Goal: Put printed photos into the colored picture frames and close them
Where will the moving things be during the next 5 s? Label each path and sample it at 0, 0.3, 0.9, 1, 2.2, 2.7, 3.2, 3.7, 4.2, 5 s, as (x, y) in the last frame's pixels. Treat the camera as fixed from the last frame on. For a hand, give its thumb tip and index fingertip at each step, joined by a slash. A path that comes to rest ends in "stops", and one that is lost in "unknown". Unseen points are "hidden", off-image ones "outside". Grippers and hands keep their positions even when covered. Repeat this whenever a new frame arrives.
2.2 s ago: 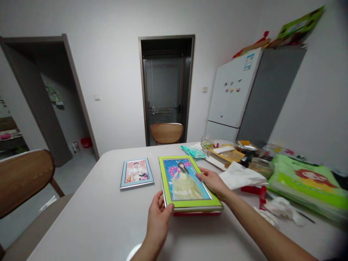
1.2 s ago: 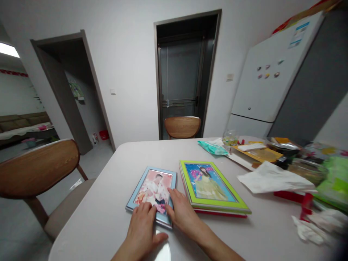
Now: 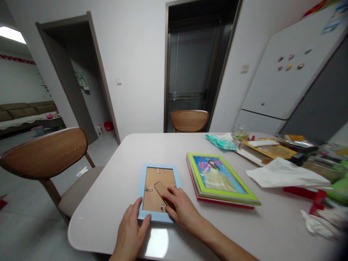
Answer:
light blue picture frame: (160, 190) (161, 193) (160, 191) (161, 191) (162, 195) (161, 195) (169, 196) (165, 196) (162, 195) (162, 198)
brown backing board with stand: (160, 189) (161, 191) (160, 190) (161, 189) (161, 193) (161, 193) (138, 195) (117, 199) (110, 198) (110, 198)
pink portrait photo with cream paper insert: hidden hidden hidden hidden hidden hidden (167, 194) (165, 193) (144, 179) (136, 199)
left hand: (146, 214)/(142, 199) (154, 222)/(153, 212) (154, 222)/(153, 216) (154, 222)/(152, 216) (158, 226)/(150, 218) (154, 223)/(151, 213) (122, 193)/(119, 187) (114, 199)/(110, 188) (139, 195)/(136, 178) (126, 228)/(137, 204)
right hand: (168, 206)/(162, 198) (165, 211)/(159, 207) (148, 192)/(147, 193) (147, 188)/(147, 190) (160, 174)/(157, 172) (165, 199)/(161, 189) (166, 192)/(164, 182) (180, 186)/(180, 173) (176, 185)/(177, 168) (149, 191)/(150, 173)

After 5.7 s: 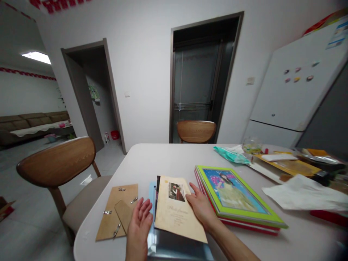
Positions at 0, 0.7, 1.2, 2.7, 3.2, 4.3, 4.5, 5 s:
light blue picture frame: (175, 223) (175, 223) (175, 223) (175, 223) (169, 209) stops
brown backing board with stand: (119, 211) (119, 211) (119, 211) (171, 210) (168, 209) stops
pink portrait photo with cream paper insert: (178, 207) (173, 211) (172, 212) hidden hidden hidden hidden hidden
left hand: (152, 213)/(148, 201) (174, 258)/(169, 226) (170, 260)/(170, 244) (168, 236)/(167, 223) (168, 252)/(165, 239) (165, 251)/(163, 241) stops
right hand: (185, 195)/(188, 183) (179, 208)/(176, 196) (178, 209)/(178, 197) (189, 233)/(182, 222) (183, 233)/(178, 223) (171, 252)/(166, 239) (172, 253)/(168, 242) (170, 255)/(169, 243)

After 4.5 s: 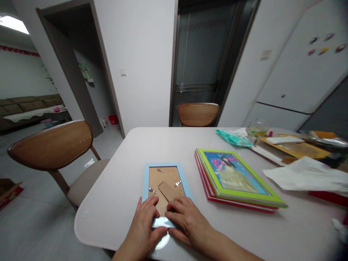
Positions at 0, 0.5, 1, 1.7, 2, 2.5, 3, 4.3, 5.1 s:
light blue picture frame: (166, 193) (165, 193) (166, 192) (166, 194) (165, 194) (166, 196) (165, 195) (171, 175) (237, 169)
brown backing board with stand: (166, 191) (165, 191) (166, 190) (166, 192) (165, 193) (167, 194) (166, 193) (152, 163) hidden
pink portrait photo with cream paper insert: hidden hidden hidden hidden hidden hidden hidden (175, 174) (238, 168)
left hand: (162, 228)/(161, 220) (161, 228)/(160, 218) (161, 228)/(159, 219) (160, 230)/(159, 221) (160, 230)/(160, 219) (159, 231)/(159, 221) (160, 232)/(159, 221) (165, 205)/(164, 194) (222, 182)/(210, 169)
right hand: (169, 231)/(166, 221) (167, 233)/(166, 222) (179, 185)/(176, 187) (153, 190)/(152, 193) (151, 190)/(153, 196) (153, 180)/(154, 179) (160, 167)/(163, 165) (179, 180)/(172, 183) (261, 171)/(249, 168)

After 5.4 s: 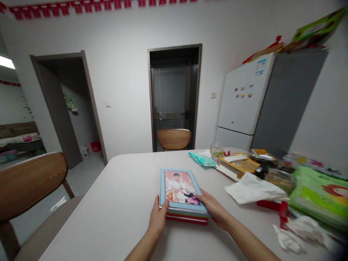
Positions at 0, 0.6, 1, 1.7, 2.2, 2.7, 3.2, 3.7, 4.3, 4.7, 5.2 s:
light blue picture frame: (181, 189) (145, 181) (141, 183) (141, 183) (141, 183) (147, 180) (157, 188) (160, 253) (152, 252) (150, 242) (150, 242)
lime green picture frame: (185, 210) (147, 199) (143, 180) stops
red picture frame: (186, 219) (148, 205) (143, 198) stops
brown backing board with stand: hidden hidden hidden hidden hidden hidden hidden (159, 252) (151, 249) (150, 240) (149, 240)
pink portrait photo with cream paper insert: (181, 188) (145, 180) (141, 183) (141, 183) (141, 183) (147, 179) (152, 189) hidden hidden hidden hidden
left hand: (168, 199)/(164, 195) (133, 190)/(133, 189) (132, 178)/(123, 166) (128, 172)/(139, 193) (134, 171)/(145, 191) (134, 205)/(130, 187) unknown
right hand: (195, 193)/(191, 186) (156, 181)/(155, 179) (153, 180)/(160, 159) (163, 170)/(161, 190) (153, 163)/(155, 185) (159, 186)/(162, 191) (169, 197)/(168, 177) unknown

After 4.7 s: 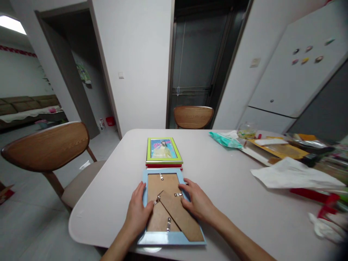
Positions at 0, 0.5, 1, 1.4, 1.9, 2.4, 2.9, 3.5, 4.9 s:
light blue picture frame: (167, 204) (167, 204) (166, 205) (167, 204) (167, 205) (166, 203) (169, 205) (172, 206) (204, 205)
brown backing board with stand: (167, 202) (167, 202) (166, 203) (167, 203) (167, 203) (166, 203) (169, 204) (124, 196) (134, 204)
left hand: (149, 198)/(145, 182) (148, 199)/(148, 184) (146, 201)/(146, 184) (146, 201)/(147, 184) (146, 200)/(146, 184) (146, 199)/(146, 185) (150, 199)/(148, 184) (117, 197)/(120, 189) (149, 208)/(148, 188)
right hand: (184, 195)/(179, 184) (181, 190)/(177, 186) (159, 192)/(156, 192) (161, 178)/(159, 177) (167, 197)/(162, 193) (166, 224)/(164, 222) (175, 210)/(170, 197) (188, 195)/(188, 181) (220, 193)/(218, 184)

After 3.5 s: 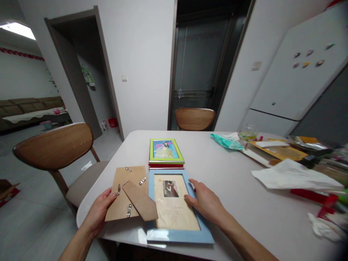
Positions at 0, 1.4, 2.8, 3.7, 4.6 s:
light blue picture frame: (174, 203) (205, 203) (200, 197) stops
brown backing board with stand: (129, 192) (138, 200) (138, 200) (140, 199) (185, 195)
pink portrait photo with cream paper insert: (173, 201) (172, 198) (206, 199) (194, 198) (203, 180)
left hand: (122, 192)/(125, 186) (153, 204)/(152, 185) (190, 207)/(182, 188) (162, 235)/(163, 205) (184, 235)/(175, 191)
right hand: (190, 193)/(189, 180) (221, 191)/(219, 183) (219, 193)/(215, 181) (190, 198)/(186, 189) (211, 215)/(195, 198)

